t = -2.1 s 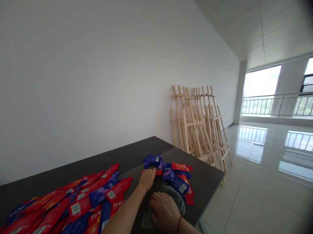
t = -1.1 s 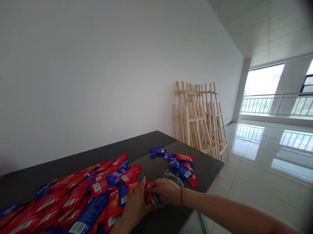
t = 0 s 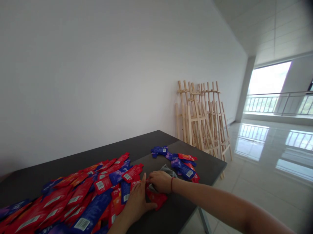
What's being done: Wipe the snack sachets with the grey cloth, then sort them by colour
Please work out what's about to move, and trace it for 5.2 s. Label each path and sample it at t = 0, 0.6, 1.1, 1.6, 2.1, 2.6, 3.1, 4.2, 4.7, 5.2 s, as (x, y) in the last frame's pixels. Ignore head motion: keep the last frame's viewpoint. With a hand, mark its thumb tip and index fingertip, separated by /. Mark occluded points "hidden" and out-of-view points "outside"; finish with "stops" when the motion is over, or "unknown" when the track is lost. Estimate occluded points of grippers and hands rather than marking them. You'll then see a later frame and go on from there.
grey cloth: (165, 175) (168, 192) (167, 175) (175, 191) (170, 183) (175, 183) (170, 173) (166, 175) (171, 179) (174, 175)
red snack sachet: (156, 196) (153, 193) (155, 195) (154, 193) (160, 193) (154, 186) (156, 191) (152, 187) (156, 190) (158, 192)
left hand: (153, 206)/(147, 175) (153, 208)/(148, 176) (153, 208)/(147, 176) (153, 207)/(149, 179) (160, 192)/(165, 185) (152, 197)/(153, 182) (157, 201)/(150, 176) (157, 203)/(148, 175) (157, 205)/(148, 175) (161, 205)/(154, 181)
right hand: (153, 187)/(149, 185) (165, 199)/(156, 201) (155, 188)/(150, 186) (171, 208)/(161, 208) (170, 181)/(165, 178) (168, 197)/(159, 195) (156, 181)/(152, 181) (156, 195)/(151, 197) (162, 186)/(155, 186) (160, 182)/(154, 180)

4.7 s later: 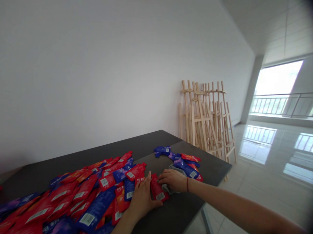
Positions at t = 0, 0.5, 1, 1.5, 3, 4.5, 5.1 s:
grey cloth: (174, 179) (177, 175) (175, 177) (174, 187) (175, 188) (174, 183) (163, 184)
red snack sachet: (158, 190) (162, 190) (149, 182) (136, 182) (139, 186) stops
blue snack sachet: (163, 150) (163, 150) (163, 150) (161, 151) (156, 173) (153, 186) (159, 197)
left hand: (160, 204)/(151, 174) (164, 204)/(156, 181) (148, 188)/(145, 177) (139, 188)/(136, 178) (146, 174)/(153, 166) (157, 210)/(161, 210) (156, 210)/(158, 205)
right hand: (165, 186)/(158, 186) (163, 181)/(157, 179) (163, 191)/(160, 186) (156, 157)/(157, 151) (165, 193)/(159, 179) (158, 201)/(154, 193) (156, 187)/(155, 183)

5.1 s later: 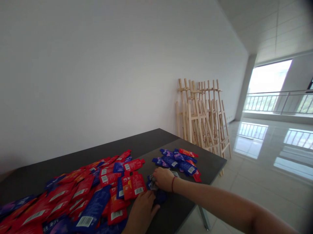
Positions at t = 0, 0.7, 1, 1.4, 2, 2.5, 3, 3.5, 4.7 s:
grey cloth: (161, 181) (164, 183) (167, 181) (169, 180) (169, 192) (166, 178) (166, 187) (166, 178) (168, 185)
blue snack sachet: (157, 193) (153, 189) (152, 186) (155, 191) (154, 187) (155, 193) (153, 186) (158, 192) (156, 190)
left hand: (155, 205)/(157, 201) (155, 207)/(152, 181) (155, 206)/(148, 178) (155, 207)/(149, 178) (155, 206)/(147, 178) (155, 206)/(147, 178) (156, 206)/(148, 180) (159, 204)/(154, 181) (158, 197)/(150, 179)
right hand: (154, 183)/(154, 180) (160, 197)/(154, 191) (162, 205)/(154, 201) (162, 189)/(158, 183) (166, 203)/(157, 197) (155, 190)/(152, 186) (163, 198)/(156, 194) (162, 185)/(159, 180) (166, 190)/(159, 184)

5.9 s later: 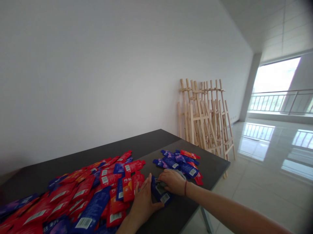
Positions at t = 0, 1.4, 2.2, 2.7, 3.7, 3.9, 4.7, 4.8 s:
grey cloth: (169, 182) (171, 183) (161, 194) (165, 193) (172, 189) (172, 179) (166, 181) (166, 178)
red snack sachet: (138, 181) (138, 181) (112, 181) (120, 182) stops
blue snack sachet: (160, 193) (163, 192) (144, 184) (132, 180) stops
blue snack sachet: (161, 164) (161, 164) (146, 180) (153, 177) (152, 188) (153, 191) stops
blue snack sachet: (171, 164) (171, 164) (158, 172) (169, 167) stops
left hand: (159, 204)/(151, 176) (164, 202)/(159, 182) (135, 187)/(135, 178) (146, 191)/(147, 179) (155, 203)/(150, 177) (154, 202)/(150, 177) (152, 203)/(150, 175) (152, 204)/(149, 173)
right hand: (164, 188)/(158, 183) (172, 187)/(167, 179) (160, 197)/(154, 186) unknown

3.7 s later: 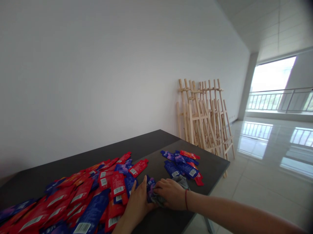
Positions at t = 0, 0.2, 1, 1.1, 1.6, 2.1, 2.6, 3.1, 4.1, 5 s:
grey cloth: (172, 190) (172, 180) (166, 182) (166, 179) (167, 183) (167, 176) (167, 195) (176, 184) (173, 187) (165, 178)
left hand: (154, 204)/(149, 178) (154, 204)/(149, 178) (152, 205)/(149, 176) (152, 206)/(148, 174) (153, 207)/(148, 177) (154, 207)/(149, 177) (154, 205)/(148, 176) (159, 203)/(157, 181) (148, 193)/(158, 187) (153, 204)/(147, 178)
right hand: (161, 204)/(153, 193) (154, 189)/(152, 183) (154, 191)/(150, 184) (151, 186)/(148, 180) (157, 209)/(149, 204) (153, 186)/(151, 180) (166, 209)/(153, 203) (171, 197)/(163, 189) (169, 193)/(162, 185) (153, 188)/(149, 183)

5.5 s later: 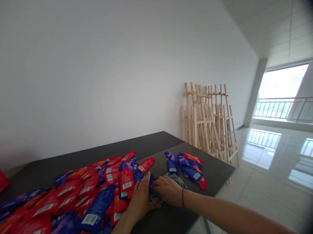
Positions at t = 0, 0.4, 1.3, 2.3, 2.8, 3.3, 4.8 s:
grey cloth: (169, 183) (168, 179) (168, 177) (169, 175) (172, 190) (178, 172) (179, 188)
blue snack sachet: (154, 189) (155, 194) (157, 194) (143, 179) hidden hidden hidden
blue snack sachet: (173, 167) (173, 167) (173, 167) (171, 165) (158, 189) (168, 184) (164, 184)
left hand: (155, 204)/(151, 175) (155, 205)/(149, 173) (154, 205)/(149, 176) (146, 191)/(148, 180) (148, 189)/(154, 181) (158, 182)/(164, 184) (162, 199)/(159, 176)
right hand: (159, 196)/(154, 192) (150, 193)/(150, 188) (154, 184)/(152, 182) (169, 178)/(167, 172) (171, 201)/(158, 194) (178, 177)/(172, 172) (175, 203)/(166, 195)

